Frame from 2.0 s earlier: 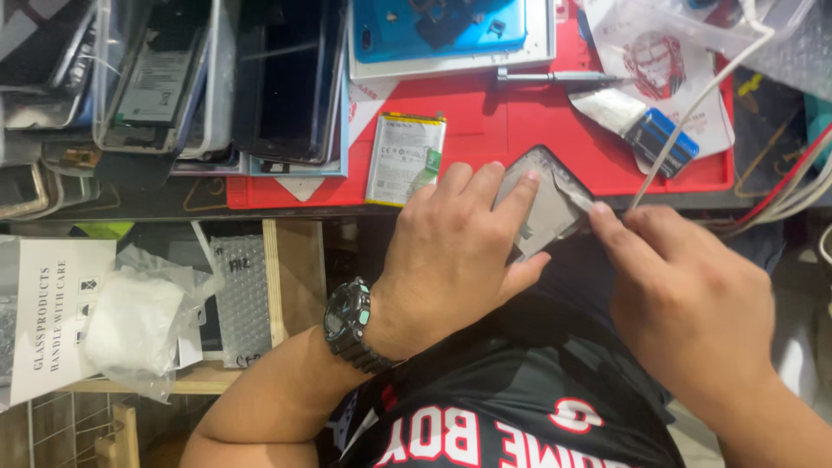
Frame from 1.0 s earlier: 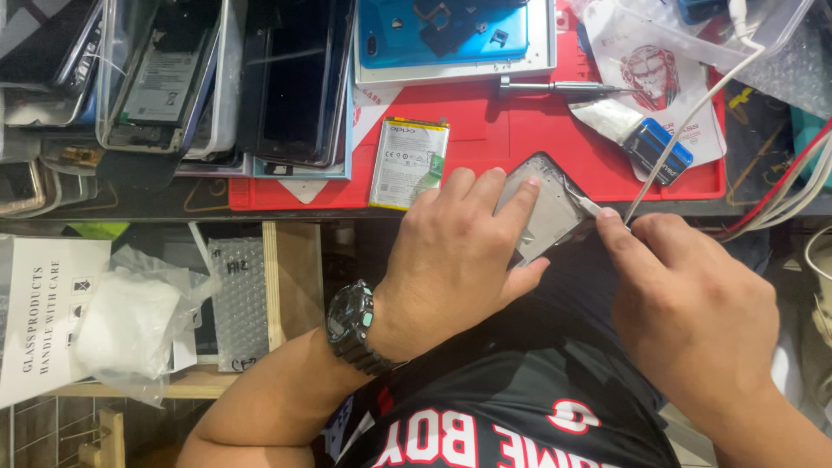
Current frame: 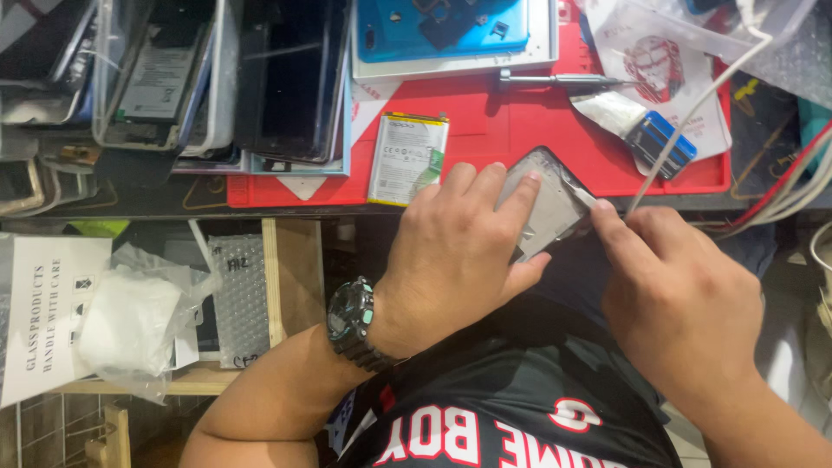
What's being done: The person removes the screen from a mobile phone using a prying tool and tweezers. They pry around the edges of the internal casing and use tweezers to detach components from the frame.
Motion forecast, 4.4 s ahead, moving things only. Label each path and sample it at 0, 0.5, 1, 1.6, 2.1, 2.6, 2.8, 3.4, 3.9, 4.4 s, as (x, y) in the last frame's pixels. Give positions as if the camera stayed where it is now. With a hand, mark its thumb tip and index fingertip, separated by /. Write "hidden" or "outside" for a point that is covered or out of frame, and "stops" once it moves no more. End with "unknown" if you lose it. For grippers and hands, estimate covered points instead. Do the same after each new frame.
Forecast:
black and silver phone frame: (526, 211) (522, 218) (521, 212) (517, 213) (519, 200) (554, 162) (552, 135) (555, 131) (560, 137) (546, 137)
metal tweezers: (593, 205) (632, 204) (618, 201) (616, 200) (646, 233) (649, 203) (658, 188) (643, 180) (640, 189) (611, 179)
left hand: (538, 263)/(532, 177) (530, 269)/(532, 184) (521, 260)/(533, 178) (521, 264)/(531, 178) (509, 240)/(547, 170) (545, 162)/(598, 152) (534, 119)/(594, 93) (531, 114)/(590, 96) (535, 111)/(592, 97) (526, 116)/(581, 97)
right hand: (626, 262)/(599, 211) (665, 228)/(642, 190) (636, 222)/(631, 205) (637, 230)/(628, 209) (675, 255)/(668, 240) (672, 207)/(665, 197) (676, 197)/(677, 182) (662, 190)/(656, 177) (656, 193)/(648, 183) (643, 194)/(640, 188)

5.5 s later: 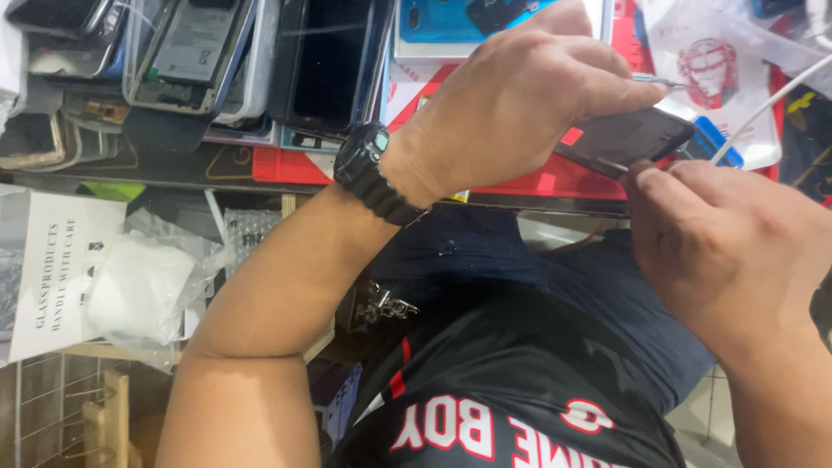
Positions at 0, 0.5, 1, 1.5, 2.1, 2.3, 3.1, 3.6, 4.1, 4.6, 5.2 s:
black and silver phone frame: (601, 133) (592, 124) (588, 128) (591, 120) (593, 127) (623, 156) (629, 246) (573, 368) (617, 362) (647, 348) (627, 354)
metal tweezers: (621, 169) (557, 148) (583, 157) (699, 187) (745, 124) (760, 132) (771, 149) stops
left hand: (589, 111)/(656, 93) (579, 103)/(624, 91) (592, 104)/(641, 90) (572, 95)/(633, 73) (589, 79)/(639, 68) (612, 103)/(659, 90) (517, 252)/(538, 223) (504, 395)/(515, 385) (520, 388)/(544, 355) (520, 366)/(539, 346) (529, 371)/(555, 354)
right hand: (630, 177)/(643, 197) (576, 178)/(572, 167) (595, 181)/(603, 180) (737, 238)/(739, 226) (771, 153)/(781, 129) (801, 173)/(808, 152) (725, 295)/(735, 292) (705, 440)/(682, 417) (666, 335)/(669, 330) (692, 307)/(692, 313) (617, 301)/(674, 321)

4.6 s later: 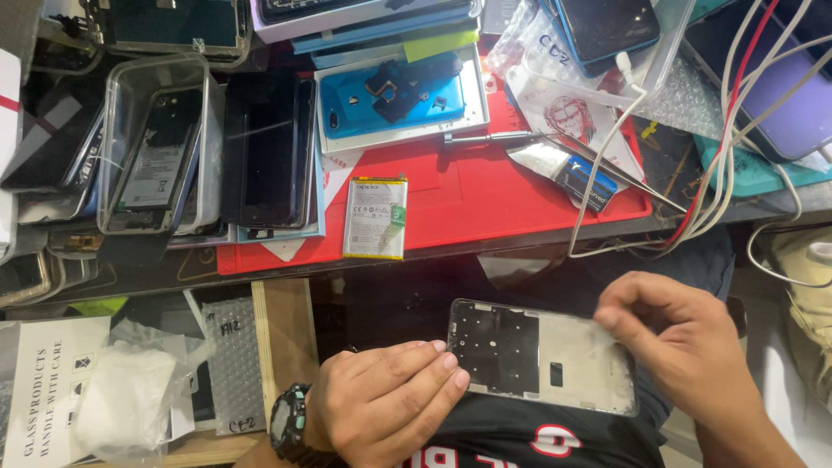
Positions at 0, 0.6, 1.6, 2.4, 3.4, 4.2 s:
black and silver phone frame: (541, 356) (549, 368) (549, 356) (549, 368) (544, 354) (543, 375)
left hand: (446, 395)/(454, 373) (457, 399)/(472, 378) (469, 373)/(470, 363) (491, 388)/(515, 372) (511, 402)/(534, 394) (484, 404)/(505, 391)
right hand: (600, 315)/(604, 321) (546, 323)/(598, 331) (558, 318)/(570, 305) (591, 315)/(586, 320) (581, 320)/(577, 314) (572, 286)/(571, 287)

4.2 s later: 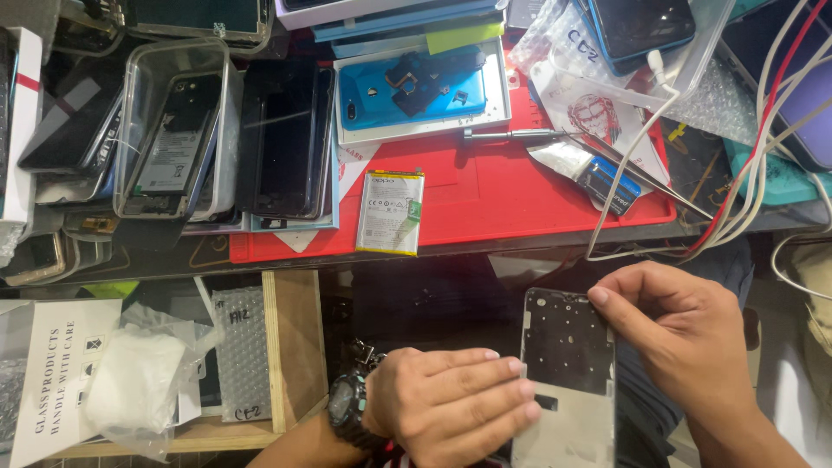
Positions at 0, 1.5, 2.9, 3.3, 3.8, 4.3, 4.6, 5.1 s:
black and silver phone frame: (567, 383) (514, 320) (523, 337) (523, 337) (521, 336) (516, 331) (517, 328) (502, 313)
left hand: (506, 410)/(530, 398) (506, 374)/(482, 279) (497, 390)/(487, 295) (494, 390)/(484, 295) (493, 390)/(483, 294) (490, 384)/(481, 290) (489, 381)/(481, 286) (493, 361)/(480, 265)
right hand: (599, 293)/(598, 294) (602, 293)/(604, 293) (602, 276)/(584, 278) (599, 287)/(583, 278) (587, 295)/(577, 277) (586, 303)/(576, 274) (589, 302)/(581, 275) (639, 256)/(644, 241)

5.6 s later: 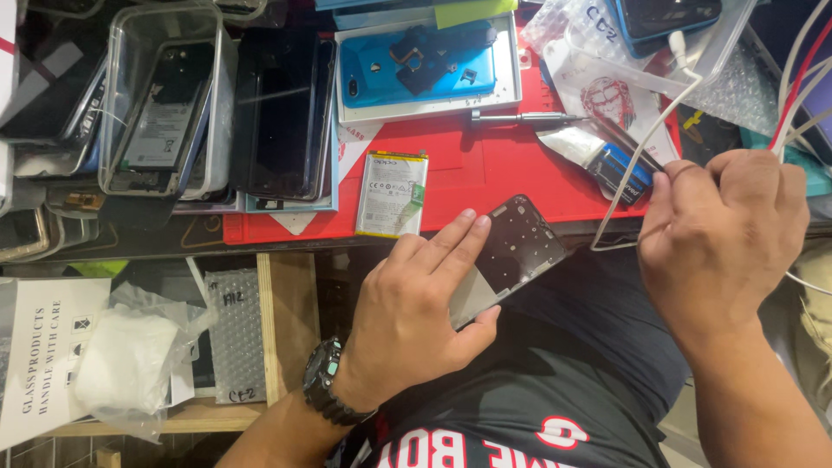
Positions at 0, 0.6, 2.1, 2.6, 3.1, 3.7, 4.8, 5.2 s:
metal tweezers: (655, 165) (708, 270) (588, 247) (591, 246) (584, 243) (587, 241) (591, 246) (584, 242)
right hand: (668, 202)/(677, 188) (697, 305)/(728, 281) (627, 288)/(598, 254) (627, 282)/(604, 253) (619, 287)/(595, 254) stops

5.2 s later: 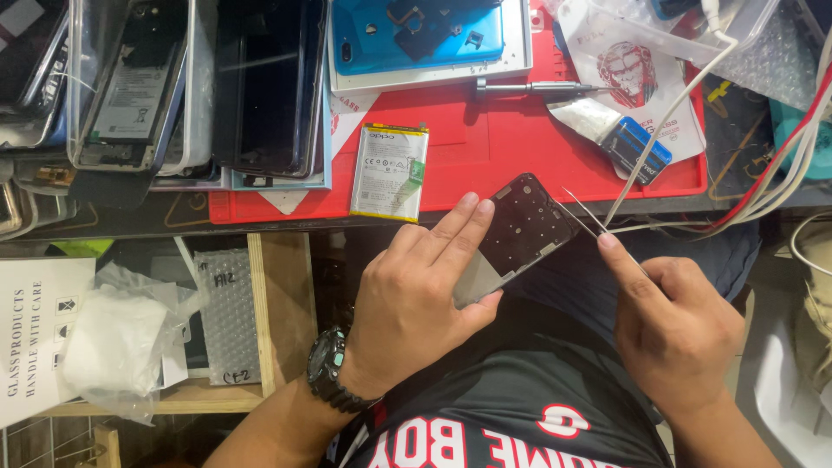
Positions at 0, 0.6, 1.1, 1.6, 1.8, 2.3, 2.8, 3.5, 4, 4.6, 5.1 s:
metal tweezers: (595, 229) (600, 229) (606, 240) (606, 227) (598, 228) (603, 234) (598, 229) (598, 232) (597, 233) (606, 232) (620, 227)
right hand: (634, 277)/(609, 239) (637, 280)/(611, 240) (647, 288)/(617, 249) (640, 277)/(616, 237) (636, 277)/(608, 238) (645, 280)/(612, 242) (639, 275)/(610, 236) (638, 275)/(610, 240) (634, 284)/(608, 242) (640, 272)/(618, 239) (653, 273)/(631, 240)

